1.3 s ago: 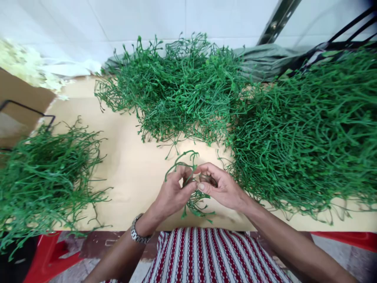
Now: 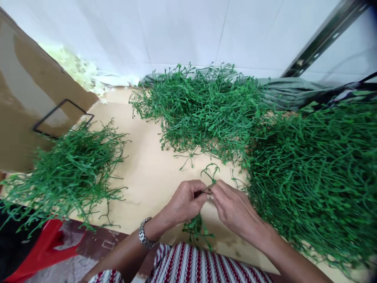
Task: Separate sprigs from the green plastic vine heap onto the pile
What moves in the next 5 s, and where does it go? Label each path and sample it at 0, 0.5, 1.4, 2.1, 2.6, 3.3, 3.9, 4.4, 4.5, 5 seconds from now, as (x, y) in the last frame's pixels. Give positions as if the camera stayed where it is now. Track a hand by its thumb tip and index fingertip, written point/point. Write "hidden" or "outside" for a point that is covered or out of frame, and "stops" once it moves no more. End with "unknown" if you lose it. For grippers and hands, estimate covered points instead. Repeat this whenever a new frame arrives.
green plastic sprig bunch: (200, 203) (196, 207) (220, 200) (211, 201) (209, 196) (210, 198) (208, 198) (211, 208) (212, 207) (212, 193)
left hand: (207, 196)/(209, 204) (209, 199)/(206, 207) (222, 186)/(219, 183) (218, 194)/(213, 190) (210, 189)/(207, 195) (209, 194)/(206, 200) (211, 199)/(205, 204) (215, 214)/(202, 215) (215, 208)/(204, 211) (218, 192)/(217, 189)
right hand: (215, 194)/(212, 198) (212, 206)/(219, 219) (218, 189)/(216, 195) (215, 194)/(211, 195) (209, 192)/(209, 193) (214, 200)/(214, 202) (212, 201)/(207, 203) (214, 217)/(222, 221) (219, 209)/(221, 214) (213, 186)/(211, 190)

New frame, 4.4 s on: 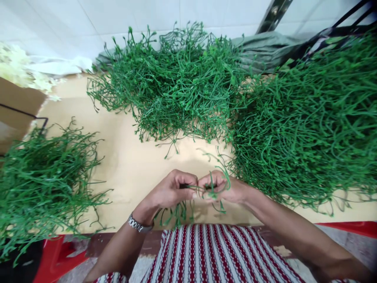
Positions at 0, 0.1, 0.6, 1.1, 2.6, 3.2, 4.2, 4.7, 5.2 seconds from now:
green plastic sprig bunch: (197, 191) (197, 190) (197, 176) (194, 183) (192, 185) (190, 180) (197, 180) (193, 180) (194, 178)
left hand: (201, 197)/(189, 200) (200, 191)/(191, 196) (202, 174)/(200, 172) (198, 173)/(194, 174) (195, 168)/(191, 172) (192, 160)/(187, 165) (199, 171)/(197, 165) (196, 174)/(193, 178) (199, 179)/(192, 182)
right hand: (200, 200)/(210, 200) (203, 191)/(208, 194) (197, 169)/(197, 174) (193, 181)/(200, 186) (195, 183)/(191, 188) (205, 187)/(208, 194) (196, 180)/(201, 183) (198, 182)/(201, 188) (194, 181)/(198, 185)

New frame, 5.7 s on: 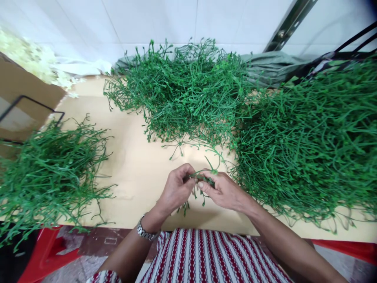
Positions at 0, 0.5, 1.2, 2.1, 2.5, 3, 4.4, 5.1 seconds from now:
green plastic sprig bunch: (197, 179) (206, 194) (203, 175) (198, 176) (200, 179) (203, 173) (206, 178) (204, 174)
left hand: (196, 181)/(195, 183) (201, 194)/(200, 193) (202, 175)/(200, 175) (202, 169)/(196, 170) (203, 162)/(193, 166) (207, 160)/(198, 160) (207, 175)/(203, 176) (201, 176)/(201, 180)
right hand: (200, 185)/(201, 189) (208, 199)/(217, 200) (199, 175)/(199, 178) (200, 179)/(198, 185) (205, 185)/(206, 194) (209, 174)/(206, 173) (212, 175)/(209, 174) (210, 176)/(206, 176)

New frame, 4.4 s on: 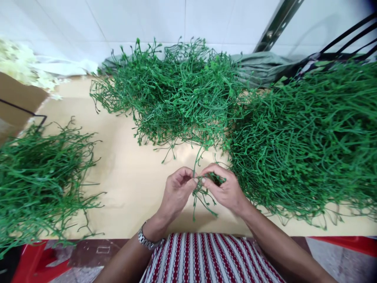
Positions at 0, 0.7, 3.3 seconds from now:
green plastic sprig bunch: (199, 182) (197, 178) (201, 175)
left hand: (200, 179)/(196, 181) (193, 180)/(193, 184) (207, 180)/(197, 186)
right hand: (205, 178)/(202, 178) (203, 180)/(198, 180) (217, 198)/(219, 199)

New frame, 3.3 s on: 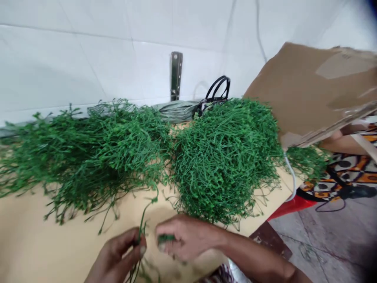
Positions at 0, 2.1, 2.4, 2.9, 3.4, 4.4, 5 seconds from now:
green plastic sprig bunch: (141, 236) (149, 245) (154, 267) (131, 265) (132, 265) (134, 258) (134, 243)
left hand: (148, 240)/(140, 254) (153, 262)/(140, 274) outside (136, 265)/(135, 265) (134, 262)/(133, 259) (131, 248)/(131, 264) (136, 237)/(138, 241)
right hand: (164, 256)/(166, 257) (152, 260)/(161, 259) outside (140, 254)/(147, 262) (134, 271)/(137, 264) (142, 267)/(146, 272) (147, 246)/(148, 242)

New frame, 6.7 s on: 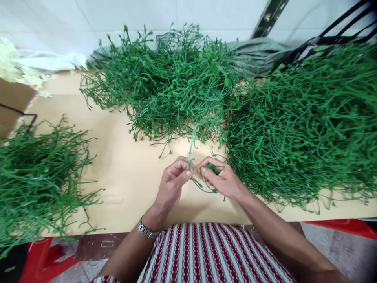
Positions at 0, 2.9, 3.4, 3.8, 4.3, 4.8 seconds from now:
tangled clump of green plastic sprigs: hidden hidden hidden hidden (199, 68) (200, 36)
right hand: (201, 169)/(202, 173) (316, 86)/(317, 72) unknown

